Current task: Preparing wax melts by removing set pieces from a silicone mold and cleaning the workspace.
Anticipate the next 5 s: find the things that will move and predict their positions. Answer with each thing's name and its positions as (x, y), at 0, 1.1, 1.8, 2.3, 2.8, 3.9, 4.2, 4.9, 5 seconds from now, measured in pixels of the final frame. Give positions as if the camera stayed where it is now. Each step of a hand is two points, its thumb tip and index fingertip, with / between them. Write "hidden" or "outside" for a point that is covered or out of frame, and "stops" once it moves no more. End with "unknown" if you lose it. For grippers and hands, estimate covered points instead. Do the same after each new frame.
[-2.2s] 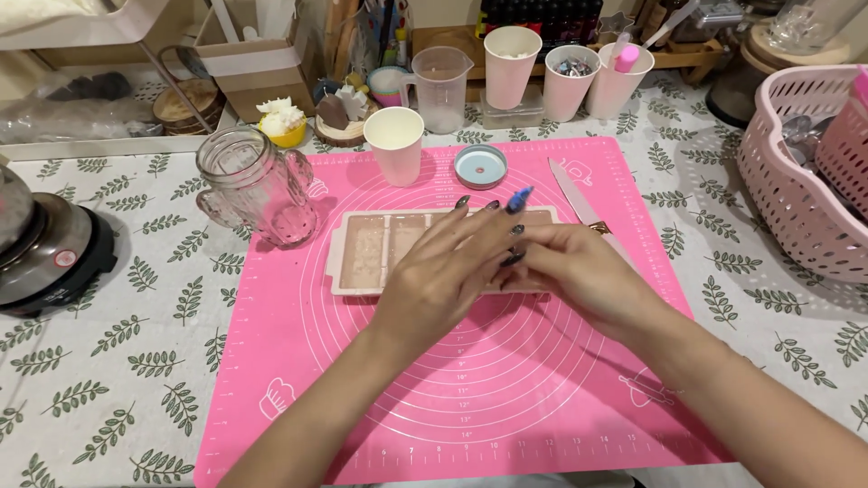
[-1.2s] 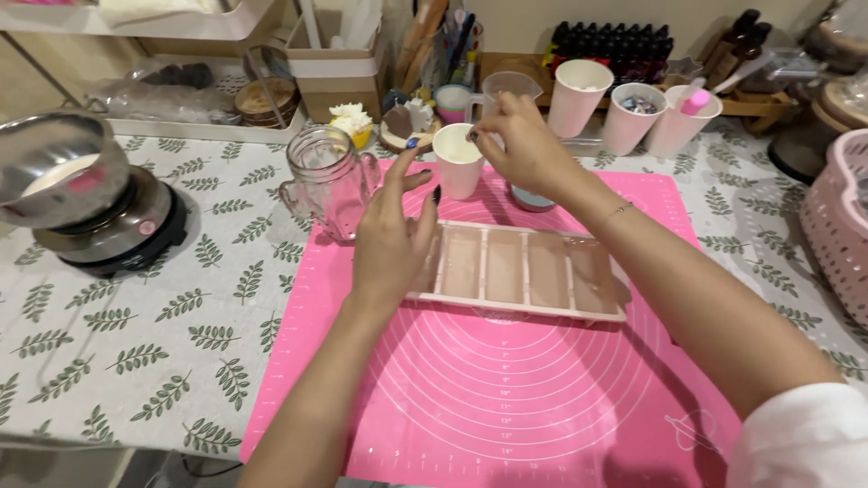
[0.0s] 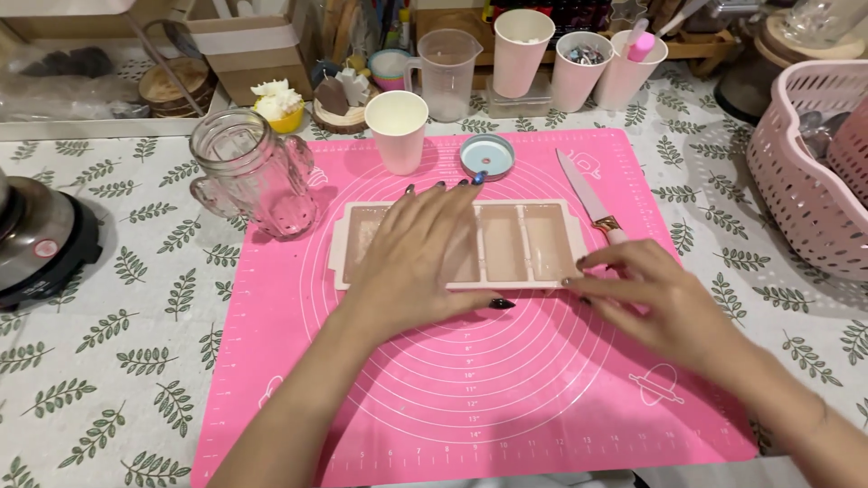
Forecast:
pink knife: (606, 224) (607, 225) (679, 176) (674, 180) (676, 225) (637, 241) (634, 231) (629, 175) (618, 145)
left hand: (497, 305)/(470, 190) (489, 302)/(471, 182) (497, 308)/(464, 181) (500, 308)/(450, 184) (497, 304)/(461, 188) (498, 304)/(458, 186) (498, 304)/(458, 186) (502, 311)/(444, 179) (503, 315)/(444, 180)
right hand: (599, 308)/(573, 286) (605, 259)/(626, 233) (744, 175)/(725, 178) (720, 184)/(717, 184) (738, 208)/(709, 227) (671, 214)/(668, 226) (661, 198)/(655, 214) (658, 113)/(660, 145) (639, 78)/(636, 109)

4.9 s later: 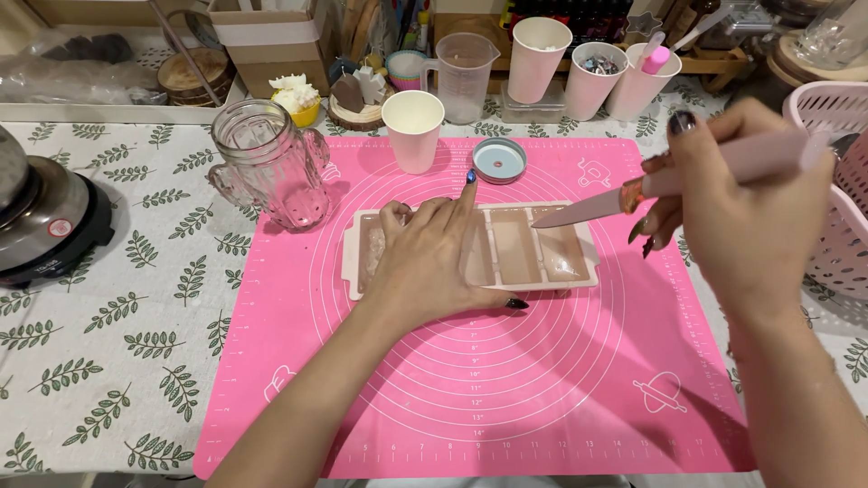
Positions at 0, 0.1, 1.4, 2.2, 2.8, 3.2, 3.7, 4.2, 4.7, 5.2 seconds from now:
pale pink silicone mold with compartments: (472, 249) (471, 250) (473, 250) (455, 238) stops
pink knife: (658, 186) (648, 156) (701, 291) (682, 254) (683, 268) (677, 270) (672, 261) (665, 244) (646, 194) (633, 243)
left hand: (514, 315)/(463, 181) (515, 320)/(463, 181) (516, 316)/(464, 181) (489, 291)/(454, 164) (487, 287)/(453, 164) (488, 286)/(452, 165) (490, 289)/(454, 165) (491, 288)/(455, 163) (495, 292)/(453, 163) (495, 292)/(465, 167)
right hand: (689, 127)/(688, 159) (670, 91)/(666, 122) (779, 253)/(741, 283) (712, 237)/(712, 243) (710, 237)/(706, 262) (703, 234)/(695, 265) (694, 220)/(689, 245) (678, 190)/(674, 219) (653, 140)/(650, 173) (639, 277)/(622, 247)

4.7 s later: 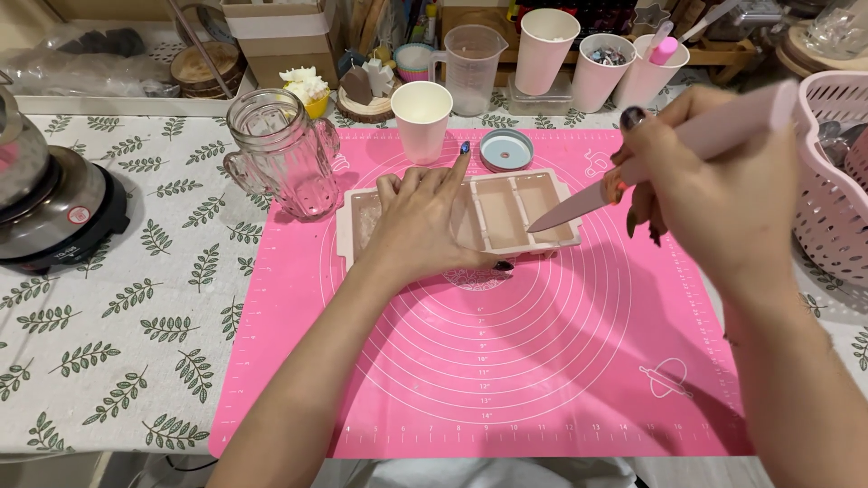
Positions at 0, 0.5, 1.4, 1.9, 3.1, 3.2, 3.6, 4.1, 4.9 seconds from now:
pink knife: (640, 171) (632, 228) (630, 217) stops
left hand: (497, 277)/(457, 152) (498, 277)/(468, 156) (511, 276)/(511, 151) (506, 280)/(507, 148) (506, 277)/(502, 142) (506, 278)/(502, 145) (507, 280)/(510, 151) (507, 280)/(510, 153) (509, 269)/(483, 132)
right hand: (648, 123)/(646, 154) (637, 264)/(621, 235) (549, 183)/(532, 190) (543, 200)/(534, 188) (545, 189)/(543, 176) (544, 190)/(542, 173) (559, 175)/(541, 180) (552, 178)/(546, 174) (543, 195)/(557, 156)

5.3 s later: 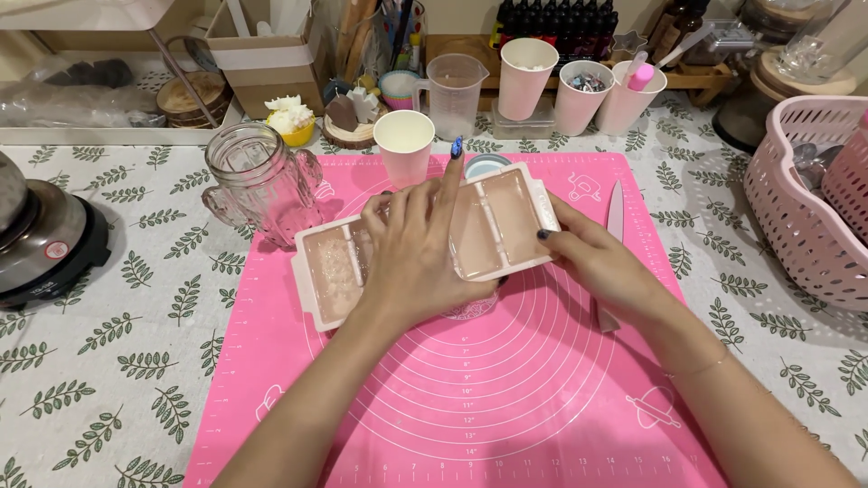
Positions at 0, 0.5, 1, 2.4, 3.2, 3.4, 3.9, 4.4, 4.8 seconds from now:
pale pink silicone mold with compartments: (427, 245) (424, 249) (439, 269) stops
left hand: (490, 290)/(451, 159) (487, 299)/(459, 164) (492, 327)/(480, 189) (485, 334)/(495, 209) stops
right hand: (547, 232)/(529, 192) (530, 254)/(526, 194) (533, 312)/(513, 197) (512, 312)/(523, 217) (513, 293)/(515, 219) (520, 284)/(518, 222) (523, 284)/(517, 223) (520, 273)/(520, 221) (516, 266)/(519, 219)

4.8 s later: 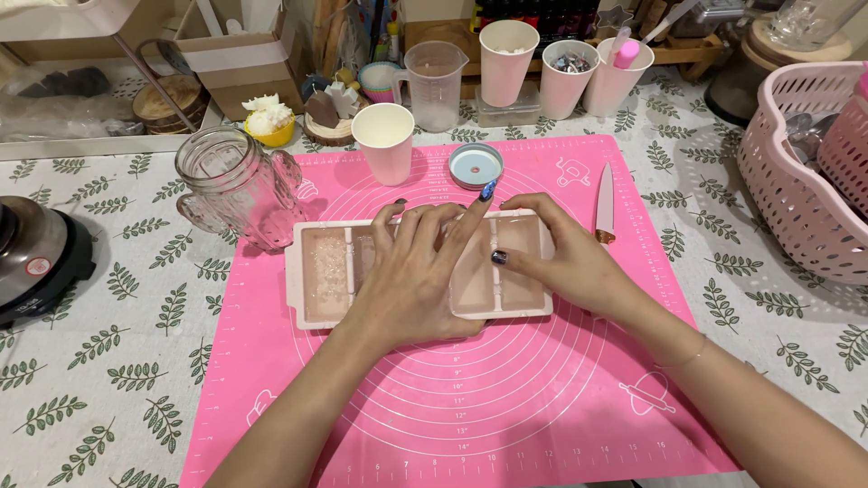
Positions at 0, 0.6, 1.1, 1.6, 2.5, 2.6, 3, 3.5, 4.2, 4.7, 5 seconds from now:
right hand: (506, 257)/(506, 208) (503, 241)/(501, 210) (506, 238)/(505, 214) (499, 237)/(504, 212) (512, 236)/(506, 214) (510, 239)/(509, 210) (510, 239)/(515, 209) (543, 218)/(542, 194) (500, 322)/(505, 238) (498, 313)/(506, 239) (495, 314)/(508, 241)

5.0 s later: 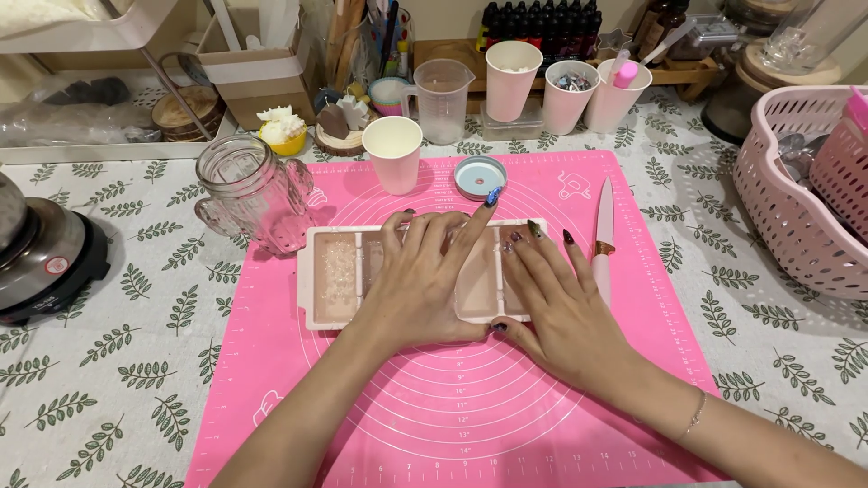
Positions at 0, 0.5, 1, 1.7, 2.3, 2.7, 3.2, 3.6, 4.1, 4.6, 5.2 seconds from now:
right hand: (498, 321)/(511, 251) (496, 326)/(512, 256) (498, 320)/(511, 256) (512, 258)/(508, 232) (523, 267)/(524, 242) (514, 266)/(510, 242) (512, 267)/(507, 241) (510, 258)/(514, 239) (514, 267)/(528, 251) (525, 283)/(516, 256) (517, 276)/(520, 245)

